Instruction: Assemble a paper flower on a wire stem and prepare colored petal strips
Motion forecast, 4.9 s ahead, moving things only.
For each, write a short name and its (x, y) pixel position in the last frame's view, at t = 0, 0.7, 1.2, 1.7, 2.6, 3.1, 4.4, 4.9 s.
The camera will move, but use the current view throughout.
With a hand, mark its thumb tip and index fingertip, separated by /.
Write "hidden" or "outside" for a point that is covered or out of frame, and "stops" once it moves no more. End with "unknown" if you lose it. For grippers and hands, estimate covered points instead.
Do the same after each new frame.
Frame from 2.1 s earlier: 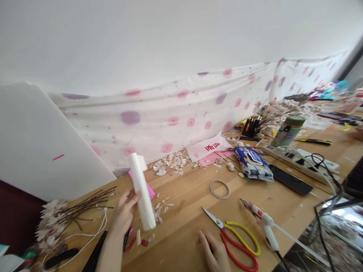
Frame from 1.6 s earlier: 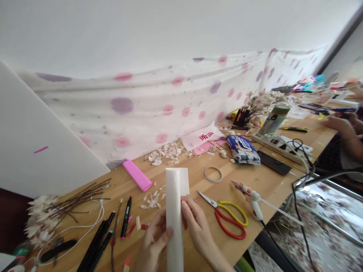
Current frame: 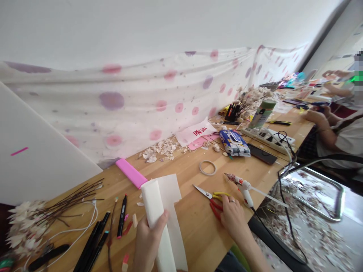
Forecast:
white crepe paper roll: (161, 225) (160, 224) (159, 228) (166, 229) (170, 227) (172, 227) stops
red and yellow scissors: (214, 200) (196, 228) (194, 239) (196, 235) (194, 230) (195, 225) (190, 221) (191, 219)
left hand: (166, 210)/(163, 218) (165, 203)/(164, 211) (166, 208)/(166, 217) (173, 207)/(173, 215) (176, 208)/(176, 212) (177, 209)/(176, 217) stops
right hand: (228, 211)/(219, 200) (188, 248)/(187, 222) (193, 263)/(180, 209) (193, 256)/(182, 209) (189, 244)/(178, 213) (189, 236)/(181, 204) (186, 239)/(188, 229) (186, 238)/(182, 220)

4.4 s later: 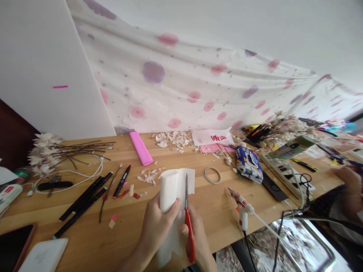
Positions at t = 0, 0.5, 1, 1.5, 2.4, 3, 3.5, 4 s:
white crepe paper roll: (170, 213) (171, 215) (173, 215) (158, 216) (156, 215) (156, 209) (144, 190) (140, 153)
red and yellow scissors: (188, 215) (189, 214) (192, 211) (199, 209) (209, 201) stops
small white paper strip: hidden hidden (196, 189) (186, 195) (186, 195) (185, 192) (186, 203) (199, 205)
left hand: (180, 198)/(176, 204) (179, 200)/(176, 205) (180, 205)/(180, 209) (165, 192)/(161, 193) (165, 199)/(165, 199) (167, 204)/(166, 194) (154, 176)/(150, 181) (160, 152)/(151, 150)
right hand: (183, 230)/(181, 221) (182, 229)/(178, 210) (186, 220)/(180, 208) (192, 211)/(192, 216) (210, 205)/(212, 200) (187, 196)/(188, 194) (181, 203)/(180, 211) (188, 202)/(182, 209)

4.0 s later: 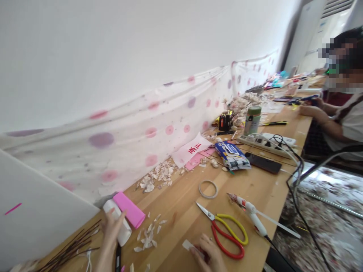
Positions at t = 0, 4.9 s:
small white paper strip: (190, 247) outside
left hand: (138, 207)/(131, 209) outside

